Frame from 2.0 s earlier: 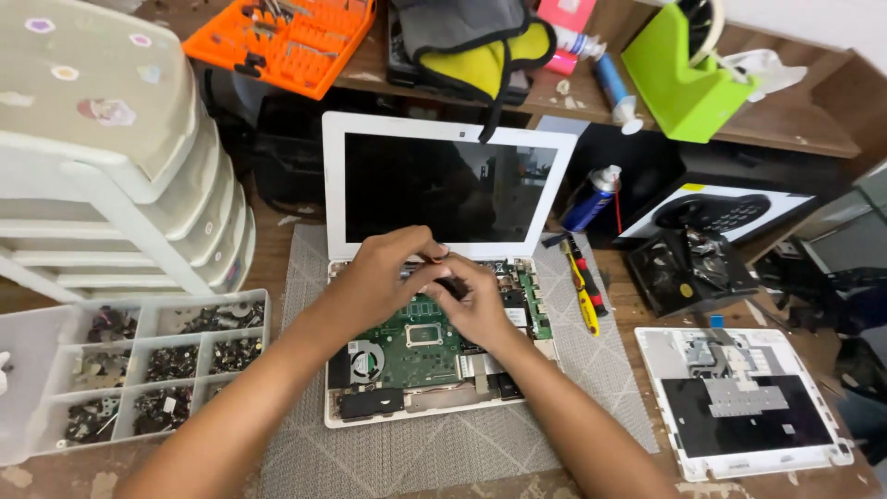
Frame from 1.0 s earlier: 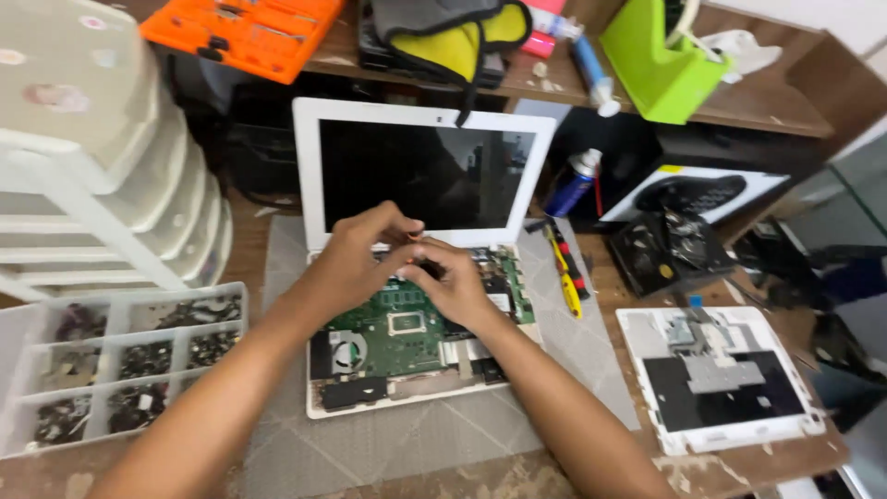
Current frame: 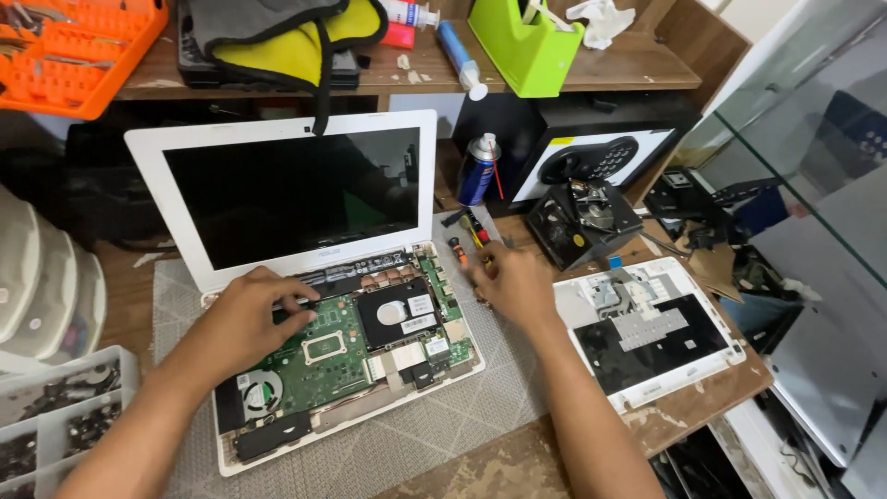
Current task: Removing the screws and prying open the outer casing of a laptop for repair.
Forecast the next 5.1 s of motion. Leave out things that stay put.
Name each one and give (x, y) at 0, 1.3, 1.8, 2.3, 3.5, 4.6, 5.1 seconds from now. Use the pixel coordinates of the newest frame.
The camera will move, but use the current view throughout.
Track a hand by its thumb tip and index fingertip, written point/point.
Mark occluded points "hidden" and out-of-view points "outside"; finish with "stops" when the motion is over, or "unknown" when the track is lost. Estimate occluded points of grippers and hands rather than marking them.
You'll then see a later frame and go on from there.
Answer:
red and black screwdriver: (481, 234) (402, 288) (375, 327) (384, 324) (409, 321) stops
small metal screwdriver bit: hidden hidden hidden hidden (285, 238) (344, 296) (350, 301)
left hand: (304, 320)/(312, 305) (325, 317)/(325, 313) (322, 314)/(337, 317) (45, 73)/(59, 95) (267, 233)/(286, 229) (344, 308)/(349, 289) (348, 310)/(356, 294)
right hand: (469, 272)/(481, 261) (433, 301)/(417, 291) (399, 335)/(384, 323) (400, 336)/(387, 323) (408, 328)/(401, 310) (413, 338)/(411, 324) (409, 341)/(416, 320)

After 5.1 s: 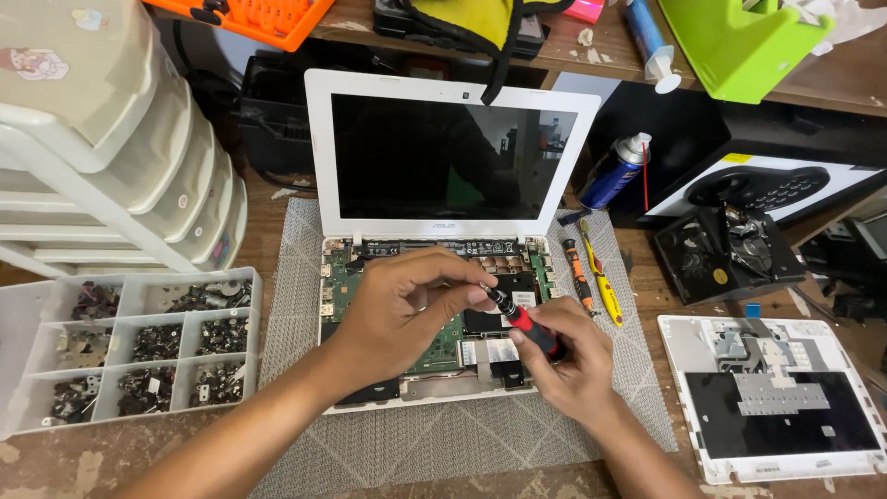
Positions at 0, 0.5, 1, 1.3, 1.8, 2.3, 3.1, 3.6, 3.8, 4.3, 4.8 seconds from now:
red and black screwdriver: (528, 326) (533, 323) (519, 301) (508, 259) (442, 230) (441, 229) (440, 231) (436, 234) (445, 233) (428, 226) (417, 229)
small metal screwdriver bit: (485, 288) (483, 288) (448, 269) (435, 288) (408, 270) (411, 266) (409, 268) hidden hidden hidden hidden
left hand: (481, 298)/(492, 282) (481, 301)/(492, 285) (426, 276)/(438, 269) (354, 255)/(364, 252) (365, 268)/(369, 263) (366, 267)/(369, 262) (365, 268)/(369, 263) (367, 267)/(371, 261) (387, 239)/(396, 216) (431, 238)/(472, 191) (446, 232)/(445, 205)
right hand: (515, 339)/(529, 321) (525, 328)/(542, 316) (516, 311)/(518, 293) (488, 268)/(528, 216) (443, 235)/(464, 183) (437, 239)/(455, 191) (435, 240)/(453, 194) (429, 246)/(451, 201) (430, 246)/(460, 200) (425, 255)/(435, 214) (419, 252)/(423, 210)

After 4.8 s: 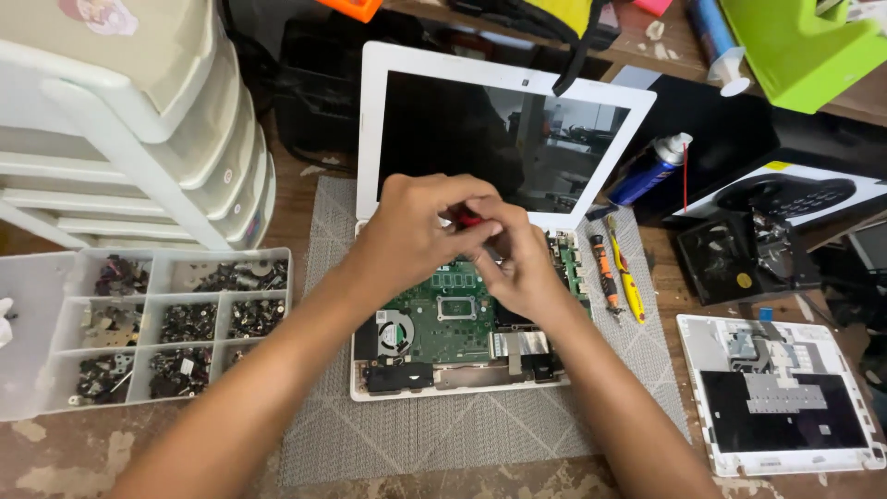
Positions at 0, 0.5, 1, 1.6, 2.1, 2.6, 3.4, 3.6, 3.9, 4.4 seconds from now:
red and black screwdriver: (467, 219) (485, 223) (493, 224) (704, 246) (727, 287) (718, 296) (702, 311) (712, 317) (768, 315) (780, 358)
small metal screwdriver bit: hidden hidden hidden (585, 319) (591, 354) (585, 354) (584, 361) (579, 359) (606, 427) outside
left hand: (501, 225)/(504, 197) (506, 227)/(522, 203) (502, 244)/(517, 192) (608, 376)/(610, 362) (633, 397)/(633, 387) (632, 400)/(624, 383) (635, 421)/(636, 401) (633, 415)/(625, 394) (621, 432)/(607, 427) outside
right hand: (461, 241)/(473, 199) (478, 244)/(501, 202) (481, 247)/(503, 196) (740, 258)/(818, 185) (758, 311)/(884, 208) (742, 322)/(849, 207) (723, 337)/(839, 225) (721, 345)/(864, 234) (767, 349)/outside (789, 390)/outside

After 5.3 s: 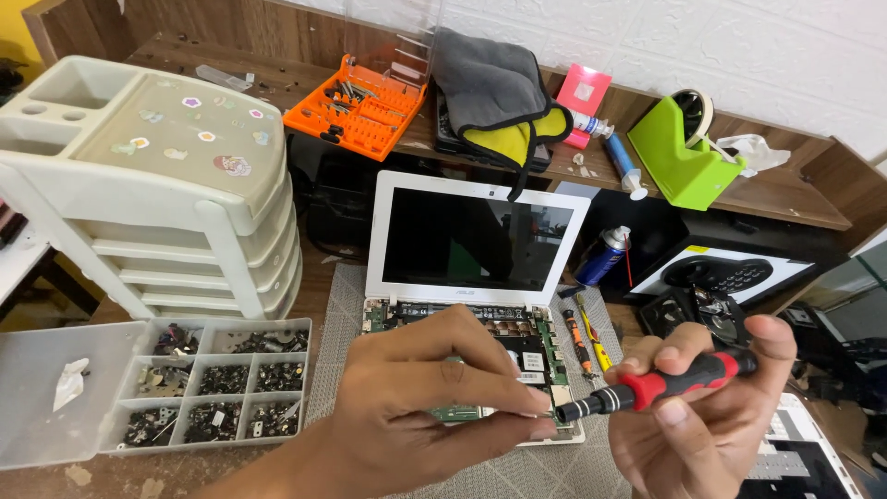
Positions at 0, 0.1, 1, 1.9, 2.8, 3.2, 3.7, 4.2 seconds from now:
red and black screwdriver: (660, 385) (651, 379) (590, 308) (559, 293) (558, 279) (531, 277) (533, 274) (539, 281)
small metal screwdriver bit: (546, 414) (540, 404) (497, 308) (478, 296) (477, 278) (463, 275) (462, 271) (465, 283)
left hand: (550, 424)/(542, 399) (547, 409)/(542, 377) (509, 328)/(495, 311) (494, 314)/(477, 305) (468, 287)/(479, 277) (464, 280)/(471, 272) (455, 273)/(465, 267) (460, 284)/(471, 280)
right hand: (664, 403)/(753, 325) (657, 398)/(745, 322) (592, 324)/(660, 275) (553, 303)/(608, 260) (555, 286)/(605, 251) (529, 285)/(572, 255) (533, 280)/(580, 249) (539, 288)/(593, 253)

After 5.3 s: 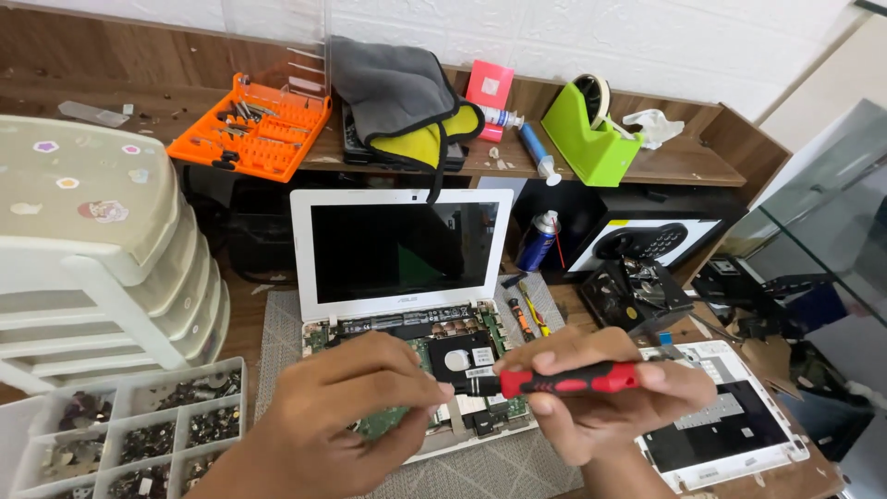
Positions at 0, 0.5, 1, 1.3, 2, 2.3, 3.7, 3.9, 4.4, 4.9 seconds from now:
red and black screwdriver: (554, 380) (512, 300) (455, 296) (413, 307) (397, 307) (406, 305) (415, 306) (415, 306) (407, 309) (403, 305)
small metal screwdriver bit: (449, 390) (432, 331) (395, 324) hidden hidden hidden hidden hidden hidden hidden
left hand: (435, 393)/(448, 391) (421, 349)/(435, 335) (364, 286)/(370, 269) (350, 299)/(358, 295) (347, 322)/(359, 311) (346, 321)/(358, 308) (347, 322)/(356, 311) (347, 322)/(357, 311) (361, 317)/(369, 311) (369, 309)/(378, 305)
right hand: (536, 384)/(632, 374) (501, 310)/(560, 253) (449, 303)/(494, 252) (411, 318)/(438, 264) (394, 319)/(412, 272) (401, 316)/(421, 272) (402, 320)/(430, 279) (404, 320)/(430, 279) (397, 327)/(411, 289) (393, 324)/(408, 280)

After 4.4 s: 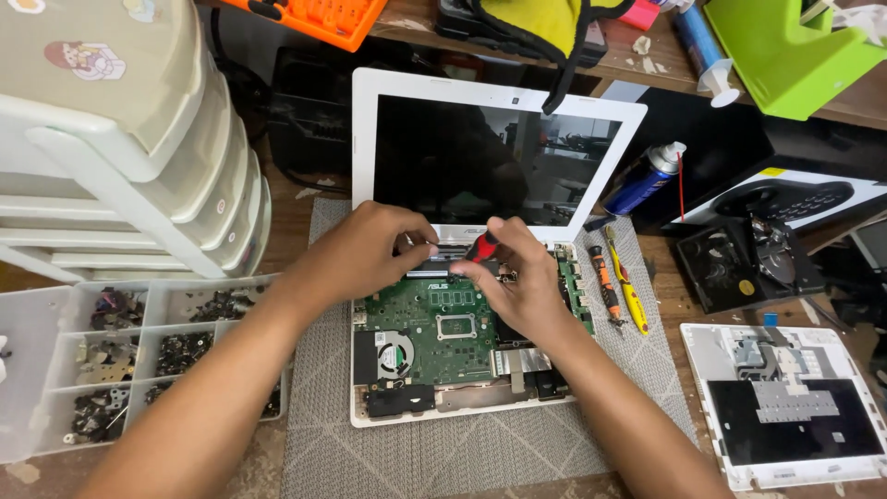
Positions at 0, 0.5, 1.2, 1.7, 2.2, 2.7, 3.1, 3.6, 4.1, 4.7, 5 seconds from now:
red and black screwdriver: (481, 248) (479, 244) (487, 238) (487, 235) (478, 243) (492, 238) (481, 229) (478, 240) (482, 241) (536, 229) (636, 242)
left hand: (427, 251)/(436, 245) (440, 244)/(450, 241) (486, 248)/(514, 211) (491, 241)/(514, 203) (500, 250)/(507, 212) (485, 237)/(517, 188) (485, 237)/(521, 202) (503, 249)/(483, 241) (486, 250)/(507, 227) (482, 281)/(476, 249) (441, 295)/(440, 286)
right hand: (464, 266)/(492, 225) (461, 264)/(492, 214) (468, 259)/(501, 222) (462, 254)/(502, 217) (463, 261)/(490, 214) (466, 255)/(509, 212) (463, 261)/(499, 221) (471, 263)/(491, 228) (463, 261)/(491, 218) (519, 251)/(574, 191) (628, 262)/(657, 223)

